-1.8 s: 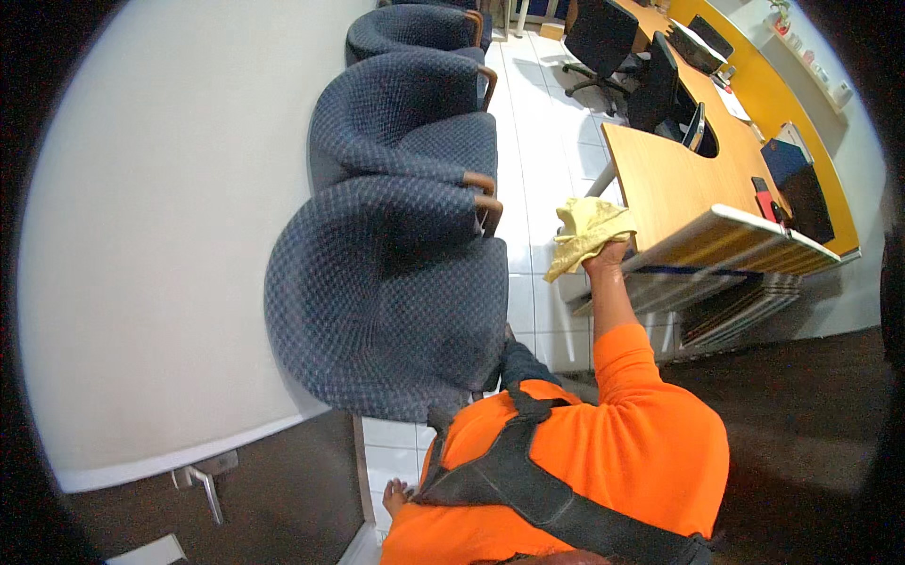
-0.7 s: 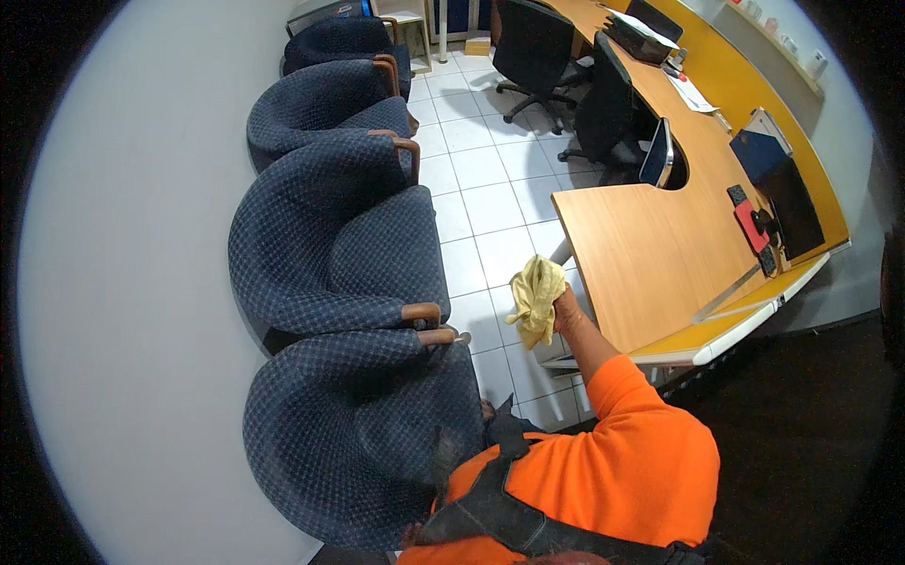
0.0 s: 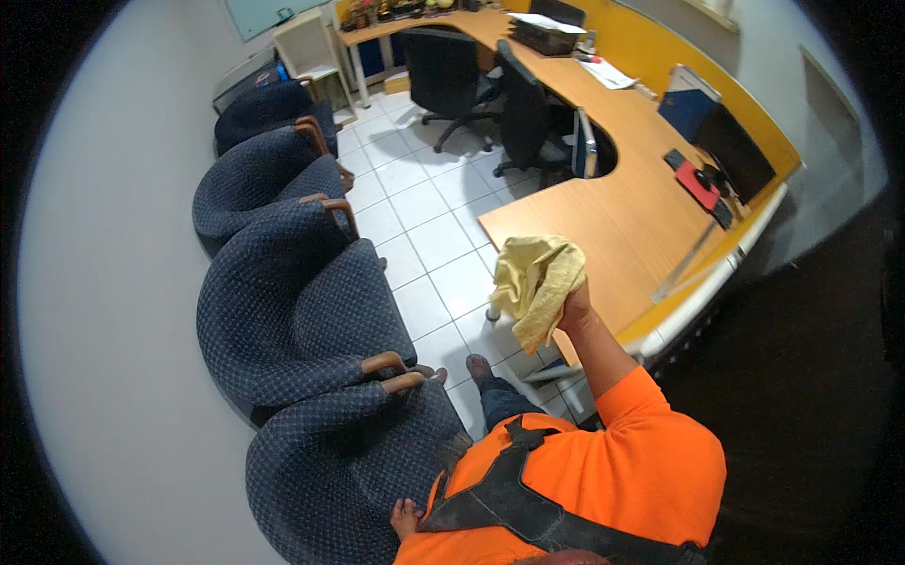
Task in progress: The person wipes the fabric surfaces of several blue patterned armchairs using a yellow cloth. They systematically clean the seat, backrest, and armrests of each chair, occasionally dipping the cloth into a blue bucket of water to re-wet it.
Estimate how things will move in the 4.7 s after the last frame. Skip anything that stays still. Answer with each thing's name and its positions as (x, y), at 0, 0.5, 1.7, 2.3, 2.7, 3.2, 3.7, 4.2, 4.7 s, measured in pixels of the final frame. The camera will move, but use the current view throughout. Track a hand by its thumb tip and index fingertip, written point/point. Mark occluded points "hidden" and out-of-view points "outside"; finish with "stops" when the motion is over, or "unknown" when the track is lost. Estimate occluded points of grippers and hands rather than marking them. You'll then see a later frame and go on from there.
yellow cloth: (536, 284) (491, 162) (356, 113) (342, 98) (301, 122) (262, 155) (202, 216) (219, 172) (205, 196)
left hand: (407, 500)/(402, 502) (379, 406)/(370, 411) (383, 336)/(390, 344) (299, 260)/(299, 287) (267, 250)/(262, 277) (267, 223)/(248, 236) (269, 220)/(254, 234) stops
right hand: (569, 249)/(535, 243) (526, 135)/(489, 132) (363, 89)/(345, 105) (343, 76)/(336, 90) (298, 112)/(296, 118) (255, 164)/(257, 158) (206, 228)/(199, 224) (209, 169)/(212, 170) (201, 213)/(204, 210)

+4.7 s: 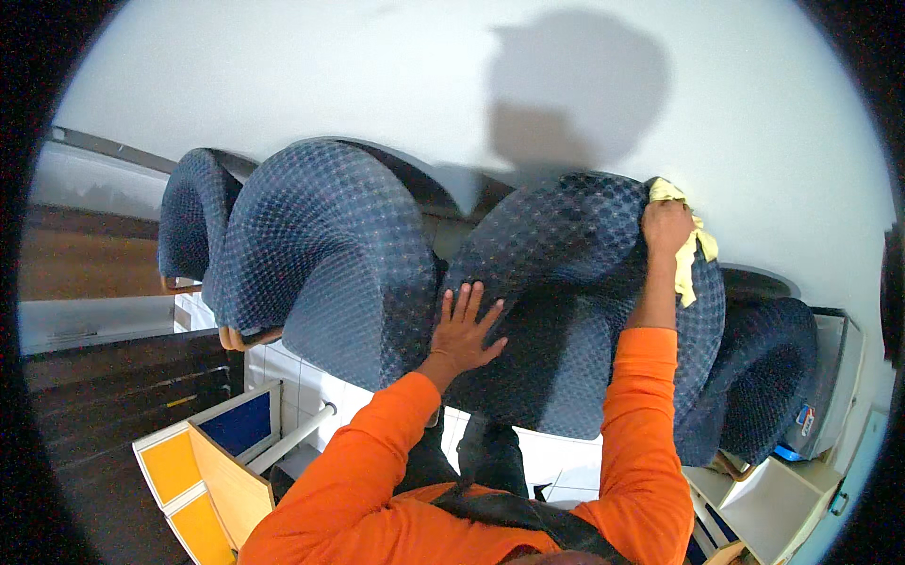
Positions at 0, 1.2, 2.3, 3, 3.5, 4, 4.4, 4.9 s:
yellow cloth: (684, 230) (505, 286) (481, 268) (474, 252) (501, 347) (504, 230) (453, 352) (518, 216)
left hand: (503, 339)/(499, 302) (446, 333)/(426, 293) (458, 342)/(430, 296) (448, 326)/(417, 285) (444, 340)/(404, 294) (416, 413)/(385, 372) (412, 414)/(389, 370) (409, 411)/(376, 374)
right hand: (654, 203)/(661, 212) (520, 319)/(512, 298) (500, 285)/(489, 263) (490, 276)/(479, 259) (540, 341)/(520, 322) (487, 247)/(497, 216) (439, 391)/(436, 368) (497, 256)/(497, 224)

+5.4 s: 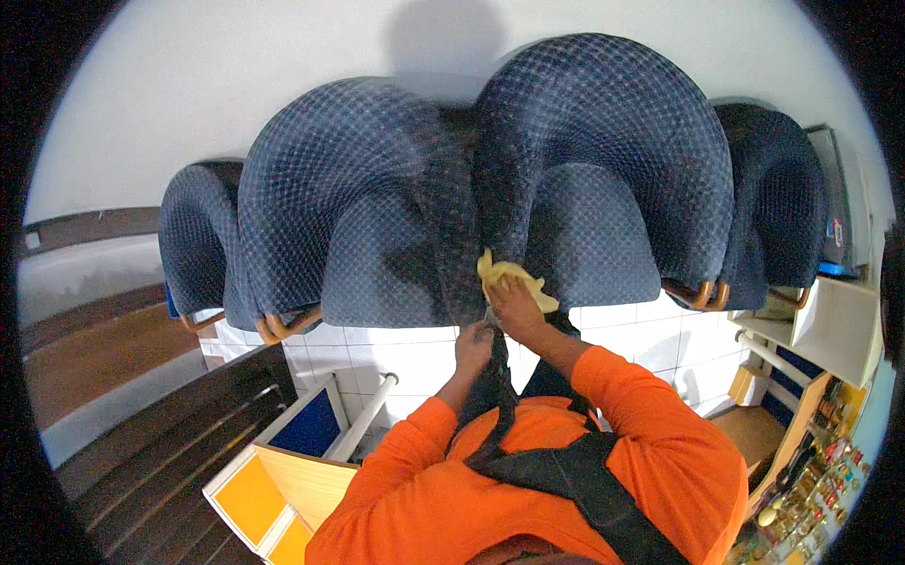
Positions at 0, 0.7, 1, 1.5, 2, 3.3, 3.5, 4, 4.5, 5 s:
yellow cloth: (512, 281) (523, 177) (520, 297) (551, 113) (685, 148) (523, 193) (606, 226) (590, 192) (717, 81) (719, 209)
left hand: (490, 329)/(484, 322) (469, 213)/(457, 196) (503, 153)/(480, 128) (507, 129)/(485, 104) (505, 133)/(483, 109) (512, 134)/(485, 107) (510, 136)/(483, 110) (514, 135)/(487, 107) (507, 134)/(480, 108) (505, 137)/(481, 109)
right hand: (501, 309)/(488, 283) (507, 210)/(516, 182) (528, 290)/(526, 275) (528, 136)/(540, 114) (666, 155)/(679, 149) (520, 218)/(521, 209) (622, 232)/(613, 231) (577, 210)/(578, 202) (692, 92)/(696, 79) (701, 234)/(717, 222)

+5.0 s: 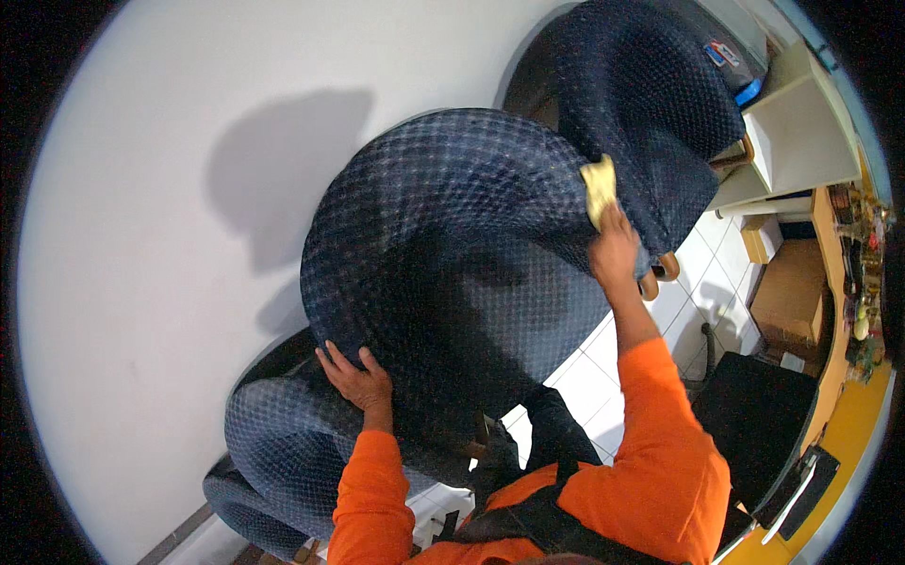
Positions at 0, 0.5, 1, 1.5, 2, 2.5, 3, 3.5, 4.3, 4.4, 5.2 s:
yellow cloth: (600, 189) (510, 121) (455, 151) (640, 285) (635, 347) (585, 245) (598, 273) (594, 309) (649, 276) (647, 276) (585, 276)
left hand: (362, 348)/(326, 341) (367, 347)/(330, 341) (361, 347)/(325, 340) (356, 346)/(319, 340) (356, 346)/(319, 340) (356, 346)/(318, 341) (356, 349)/(316, 346) (347, 346)/(307, 343) (319, 344)/(282, 339) (313, 344)/(277, 340) (288, 346)/(255, 336)
right hand: (602, 234)/(608, 204) (473, 136)/(486, 117) (477, 169)/(463, 145) (665, 278)/(672, 254) (656, 324)/(654, 321) (555, 276)/(568, 251) (619, 267)/(617, 260) (613, 320)/(607, 309) (638, 301)/(649, 287) (637, 303)/(649, 288) (590, 280)/(586, 275)

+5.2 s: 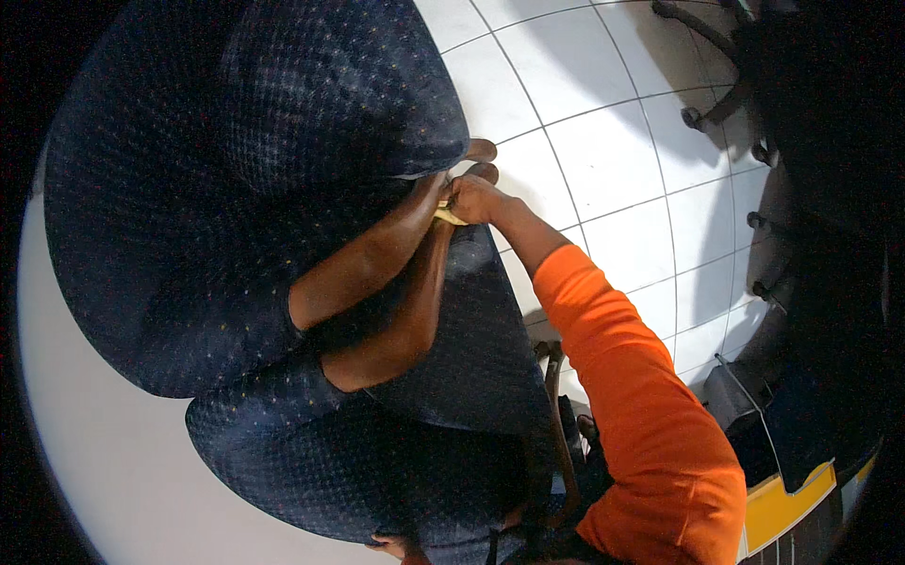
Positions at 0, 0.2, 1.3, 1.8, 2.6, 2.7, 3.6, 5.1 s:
yellow cloth: (448, 212) (454, 199) (417, 365) (302, 407) (369, 414) (399, 368) (234, 393) (443, 505)
left hand: (369, 535)/(355, 546) (367, 535)/(356, 544) (385, 511)/(372, 522) (387, 511)/(376, 523) (389, 509)/(377, 522) (390, 510)/(379, 522) (389, 508)/(378, 519) (348, 515)/(342, 517)
right hand: (455, 209)/(449, 206) (466, 203)/(466, 200) (428, 376)/(436, 330) (312, 417)/(288, 406) (368, 402)/(352, 386) (395, 355)/(386, 335) (244, 396)/(211, 393) (446, 504)/(414, 492)

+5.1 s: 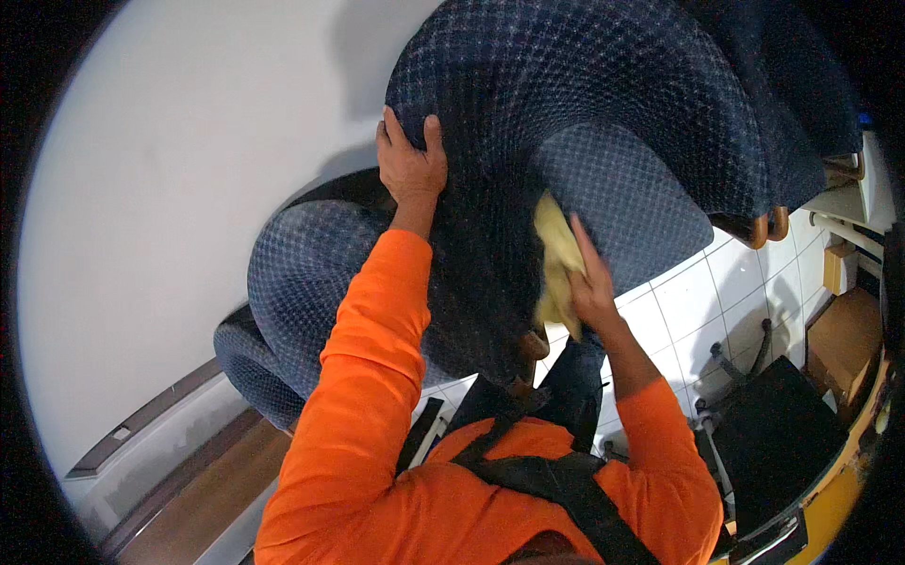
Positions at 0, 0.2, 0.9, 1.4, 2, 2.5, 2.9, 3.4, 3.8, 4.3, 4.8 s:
yellow cloth: (557, 263) (472, 221) (482, 246) (481, 255) (583, 247) (534, 259) (586, 236) (610, 230) (635, 245) (671, 208) (616, 161)
left hand: (436, 123)/(386, 112) (435, 119)/(384, 108) (439, 117)/(387, 106) (439, 118)/(387, 108) (437, 118)/(385, 109) (435, 122)/(385, 111) (432, 121)/(382, 111) (432, 120)/(384, 111) (431, 122)/(383, 111) (420, 132)/(376, 119) (410, 144)/(369, 129)
right hand: (572, 266)/(570, 225) (488, 272)/(466, 235) (473, 299)/(448, 279) (488, 307)/(462, 278) (590, 250)/(600, 226) (539, 280)/(535, 269) (610, 238)/(597, 225) (616, 236)/(614, 233) (656, 270)/(645, 246) (659, 202)/(667, 203) (556, 150)/(570, 140)

